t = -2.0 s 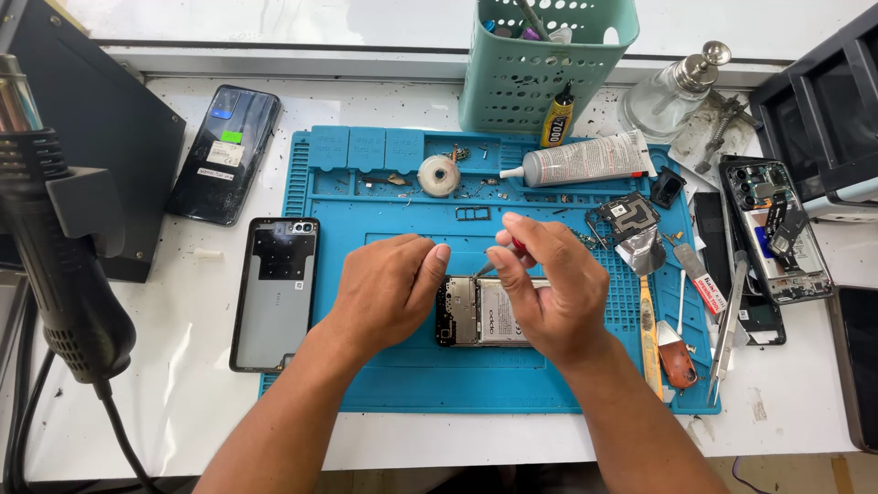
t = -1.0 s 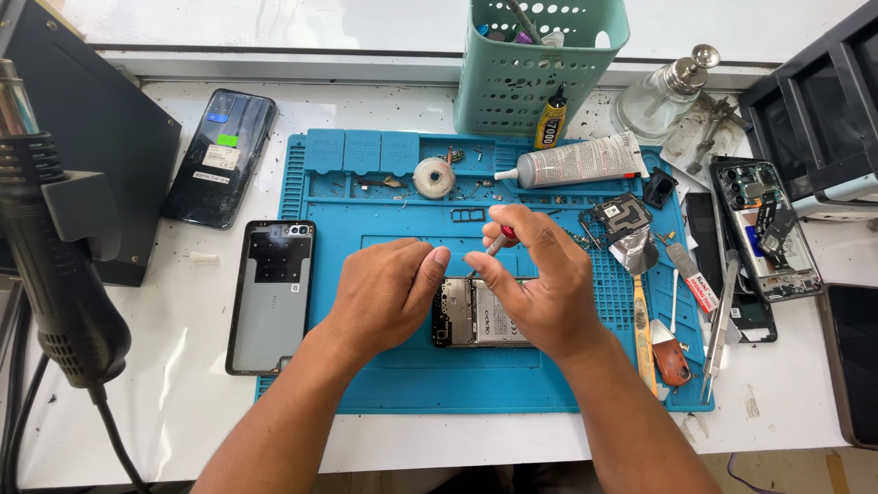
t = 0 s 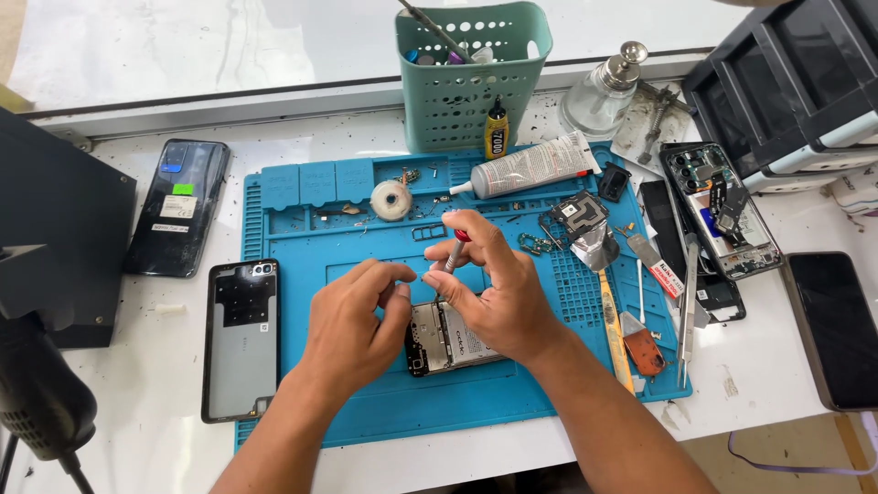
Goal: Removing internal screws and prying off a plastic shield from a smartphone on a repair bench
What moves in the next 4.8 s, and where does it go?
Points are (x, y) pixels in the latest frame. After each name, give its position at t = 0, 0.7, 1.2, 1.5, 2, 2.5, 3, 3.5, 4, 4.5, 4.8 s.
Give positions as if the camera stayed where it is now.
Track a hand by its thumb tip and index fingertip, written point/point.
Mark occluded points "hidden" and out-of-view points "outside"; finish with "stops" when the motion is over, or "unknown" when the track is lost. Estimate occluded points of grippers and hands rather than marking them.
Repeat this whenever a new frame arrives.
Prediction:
silver precision screwdriver with red cap: (453, 257) (457, 261) (458, 258) (460, 256) (452, 269) (455, 269) (454, 276) (456, 280) (449, 292) (464, 290) (486, 285)
left hand: (401, 287)/(414, 284) (401, 276)/(400, 304) (391, 260)/(399, 276) (344, 240)/(315, 203) (419, 283)/(423, 283) (419, 285)/(423, 285) (417, 286)/(420, 283) (414, 279)/(414, 281) (416, 290)/(415, 291) (462, 304)/(456, 303) (473, 299)/(469, 309)
right hand: (431, 276)/(444, 217) (442, 267)/(448, 218) (447, 266)/(456, 214) (447, 263)/(457, 214) (438, 271)/(443, 227) (449, 268)/(450, 232) (446, 272)/(447, 240) (448, 273)/(448, 248) (442, 290)/(437, 264) (462, 291)/(471, 261) (486, 288)/(494, 256)

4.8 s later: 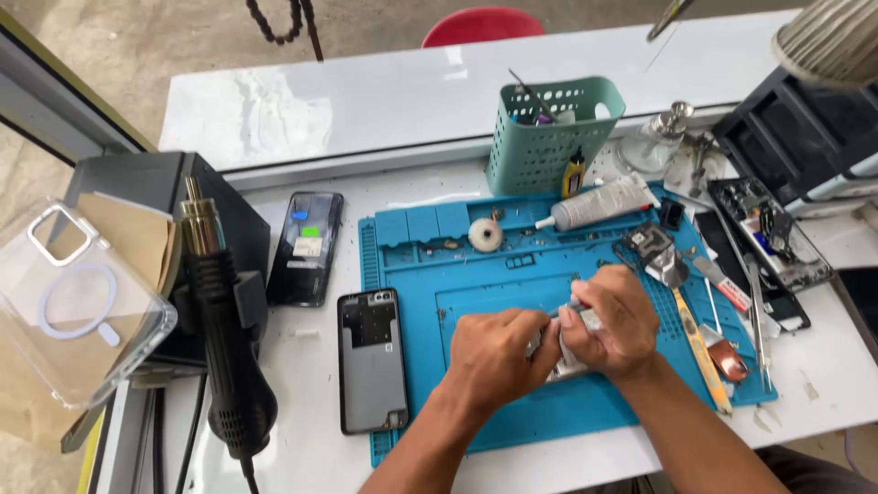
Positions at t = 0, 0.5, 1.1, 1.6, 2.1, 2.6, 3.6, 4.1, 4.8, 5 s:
silver precision screwdriver with red cap: (564, 309) (525, 312) (516, 318) (511, 308) (508, 310) (514, 305) (520, 311) (514, 315) (518, 309) (517, 307)
left hand: (551, 321)/(545, 330) (522, 323)/(507, 324) (510, 328)/(492, 334) (496, 331)/(504, 318) (498, 328)/(487, 337) (487, 314)/(489, 310) (471, 301)/(476, 304) (472, 301)/(478, 304) (461, 289)/(468, 294) (470, 296)/(478, 298)
right hand: (564, 311)/(571, 284) (526, 317)/(530, 293) (509, 320)/(517, 295) (503, 318)/(514, 285) (502, 319)/(514, 287) (508, 315)/(517, 280) (506, 315)/(523, 275) (496, 322)/(520, 281) (523, 310)/(529, 277) (526, 308)/(529, 273)

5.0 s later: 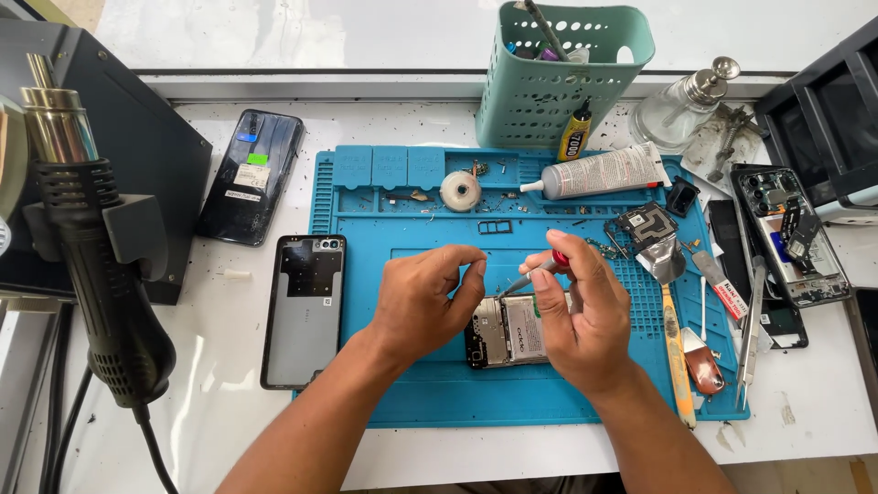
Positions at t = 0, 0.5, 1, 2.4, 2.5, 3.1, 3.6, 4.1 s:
left hand: (478, 259)/(487, 262) (499, 290)/(497, 288) (500, 299)/(499, 297) stops
right hand: (543, 275)/(550, 236) (533, 285)/(544, 245) (520, 287)/(539, 250) (519, 289)/(538, 249) (521, 290)/(540, 250) (526, 285)/(549, 246) stops

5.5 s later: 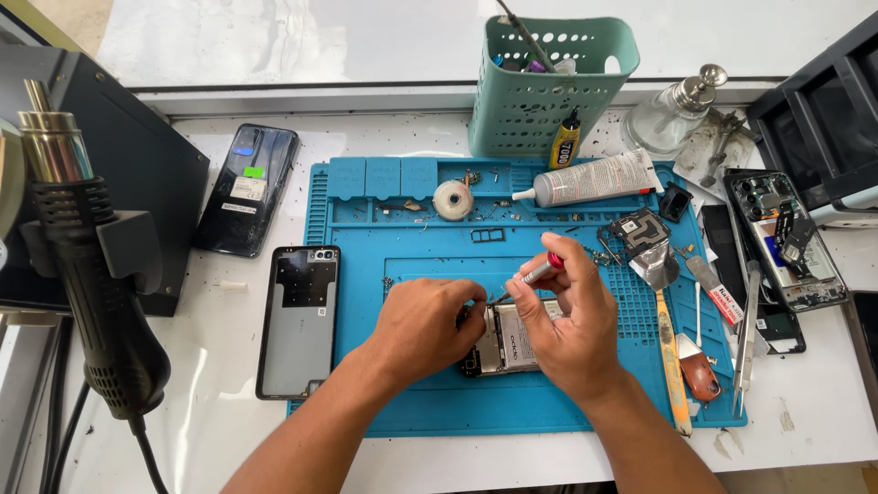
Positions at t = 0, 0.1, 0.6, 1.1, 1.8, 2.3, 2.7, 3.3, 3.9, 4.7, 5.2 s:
silver precision screwdriver with red cap: (528, 279) (529, 278) (536, 277) (535, 278) (537, 280) (541, 275) (541, 277) (547, 278) (543, 278) (542, 278) (505, 291)
left hand: (479, 300)/(479, 302) (474, 297)/(478, 299) (477, 302)/(484, 295) (481, 308)/(487, 295) (485, 308)/(487, 303) (477, 301)/(482, 296) (484, 309)/(489, 300) (402, 240)/(411, 233) (429, 267)/(433, 258) (451, 274)/(451, 272) (437, 280)/(421, 294)
right hand: (516, 288)/(548, 237) (518, 288)/(551, 235) (525, 290)/(560, 234) (524, 290)/(558, 236) (524, 292)/(563, 238) (528, 287)/(568, 234) (529, 290)/(567, 236) (533, 290)/(578, 236) (529, 289)/(571, 236) (530, 291)/(568, 236) (493, 301)/(519, 258)

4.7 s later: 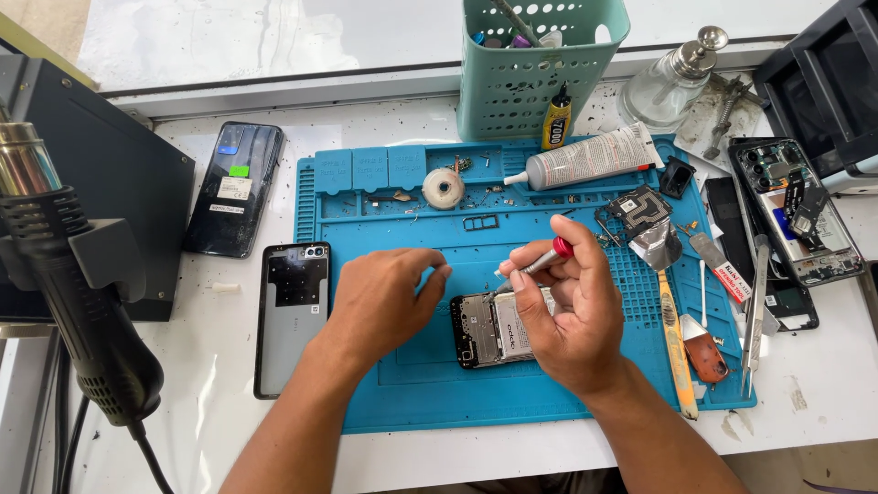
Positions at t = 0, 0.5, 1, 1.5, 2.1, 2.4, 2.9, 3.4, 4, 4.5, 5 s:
silver precision screwdriver with red cap: (532, 266) (495, 282) (489, 284) (469, 288) (471, 280) (473, 283) (479, 280) (483, 278) (479, 282) stops
left hand: (442, 266)/(443, 264) (429, 273)/(414, 288) (431, 275)/(414, 290) (431, 276)/(413, 294) (432, 277)/(415, 296) (434, 277)/(416, 295) (436, 278)/(419, 294) (437, 280)/(424, 289) (436, 280)/(424, 288) (441, 279)/(432, 281) (442, 280)/(435, 280)
right hand: (520, 280)/(557, 222) (483, 292)/(507, 247) (482, 293)/(505, 245) (459, 300)/(468, 267) (468, 289)/(472, 251) (470, 292)/(473, 251) (477, 289)/(482, 246) (486, 285)/(486, 245) (479, 295)/(479, 252) (476, 297)/(479, 259) (480, 298)/(486, 259)

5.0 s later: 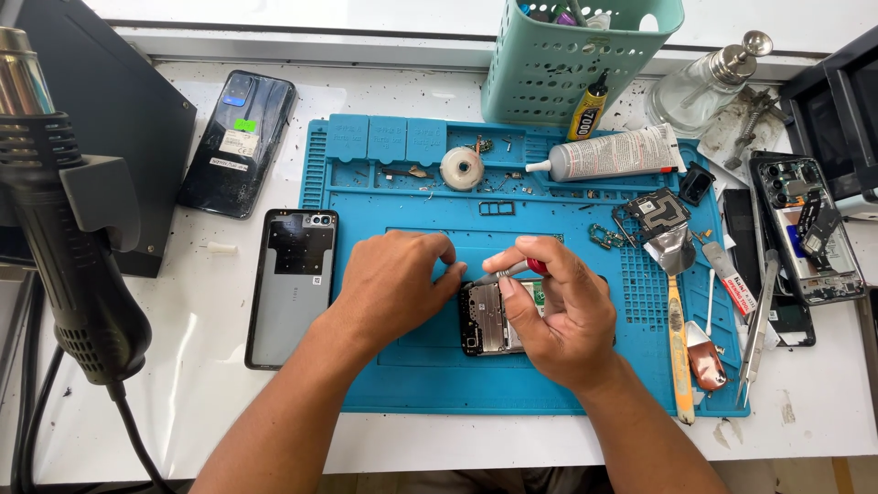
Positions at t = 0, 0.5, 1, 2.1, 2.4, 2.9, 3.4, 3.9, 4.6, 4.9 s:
silver precision screwdriver with red cap: (506, 272) (506, 268) (509, 266) (519, 265) (520, 248) (521, 246) (540, 243) (560, 240) (521, 278) (517, 282)
left hand: (455, 262)/(446, 261) (456, 263)/(447, 262) (451, 261)/(448, 265) (447, 284)/(454, 283) (429, 257)/(437, 255) (435, 256)/(446, 258) (463, 270)/(471, 279) (434, 236)/(439, 230) (466, 260)/(464, 253) (464, 266)/(463, 257)
right hand: (501, 284)/(515, 243) (500, 281)/(520, 231) (503, 280)/(527, 229) (513, 279)/(547, 223) (516, 260)/(554, 199) (517, 253)/(555, 197) (537, 252)/(586, 195) (560, 247)/(619, 196) (519, 284)/(545, 221) (516, 288)/(536, 229)

